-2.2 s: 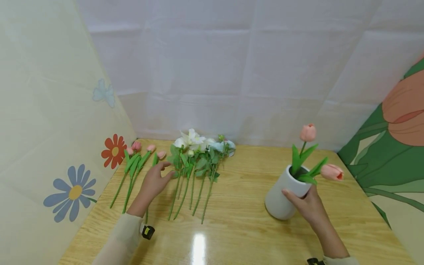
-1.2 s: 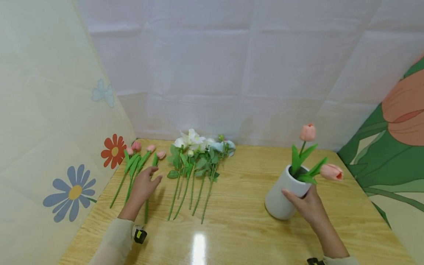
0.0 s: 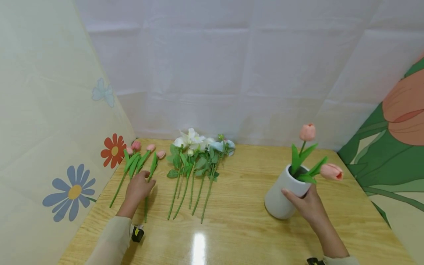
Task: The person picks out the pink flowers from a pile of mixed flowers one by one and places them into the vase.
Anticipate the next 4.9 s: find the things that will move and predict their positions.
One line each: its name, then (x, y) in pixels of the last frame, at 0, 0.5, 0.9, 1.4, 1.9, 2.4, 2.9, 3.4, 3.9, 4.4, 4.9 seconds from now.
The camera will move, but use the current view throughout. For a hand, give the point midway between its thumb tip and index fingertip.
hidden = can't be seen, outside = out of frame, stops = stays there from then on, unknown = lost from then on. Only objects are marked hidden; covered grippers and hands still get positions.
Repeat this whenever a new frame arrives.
pink tulip: (152, 168) (152, 168) (152, 168) (152, 170) (153, 170) (152, 170) (150, 168) (151, 164) (153, 162) (158, 160) (163, 158)
left hand: (160, 177) (160, 176) (159, 177) (158, 179) (157, 181) (155, 183) (156, 182) (158, 171) (162, 167) (166, 164) (171, 161)

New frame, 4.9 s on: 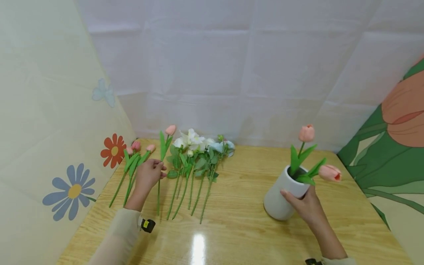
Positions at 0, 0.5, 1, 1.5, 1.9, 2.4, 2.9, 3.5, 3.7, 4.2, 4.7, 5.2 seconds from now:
pink tulip: (162, 158) (168, 157) (170, 155) (170, 154) (171, 154) (173, 153) (180, 151) (191, 149) (196, 148) (207, 146) (216, 144) (227, 141)
left hand: (170, 162) (177, 161) (180, 160) (180, 160) (180, 159) (183, 158) (189, 156) (202, 153) (206, 153) (218, 152) (227, 150) (239, 149)

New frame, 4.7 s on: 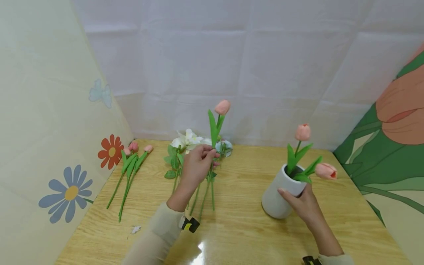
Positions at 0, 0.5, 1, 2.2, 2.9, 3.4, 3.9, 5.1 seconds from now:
pink tulip: (214, 144) (225, 140) (240, 138) (279, 118) (293, 114) (303, 126) (309, 140) (306, 152)
left hand: (225, 150) (236, 148) (251, 145) (291, 126) (305, 121) (314, 135) (316, 149) (282, 157)

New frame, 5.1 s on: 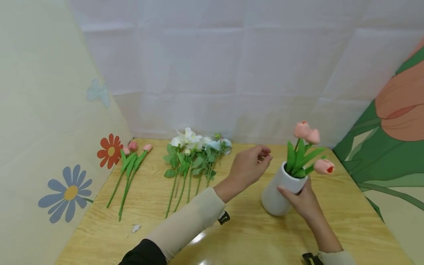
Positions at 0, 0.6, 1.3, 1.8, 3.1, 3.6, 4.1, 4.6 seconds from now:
left hand: (281, 155) (255, 159) (219, 162) (199, 164) (163, 172) (154, 175) (150, 177) (148, 177)

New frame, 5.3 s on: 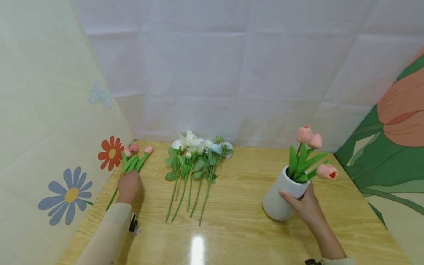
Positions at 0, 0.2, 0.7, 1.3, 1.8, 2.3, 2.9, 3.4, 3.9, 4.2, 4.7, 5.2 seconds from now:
pink tulip: (137, 169) (137, 169) (137, 169) (137, 169) (139, 165) (142, 163) (148, 160) (151, 157) (157, 155) (161, 153) (167, 152) (172, 150)
left hand: (142, 180) (142, 180) (142, 181) (141, 182) (148, 172) (152, 168) (157, 165) (161, 162) (167, 159) (171, 158) (178, 157) (184, 157)

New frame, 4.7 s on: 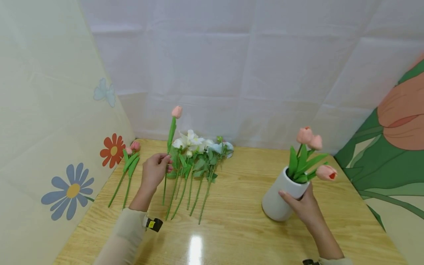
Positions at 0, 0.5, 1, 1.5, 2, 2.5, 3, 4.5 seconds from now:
pink tulip: (168, 150) (173, 148) (180, 146) (189, 145) (198, 143) (206, 143) (216, 143) (240, 140)
left hand: (179, 155) (185, 155) (190, 153) (200, 152) (209, 151) (217, 151) (228, 152) (252, 151)

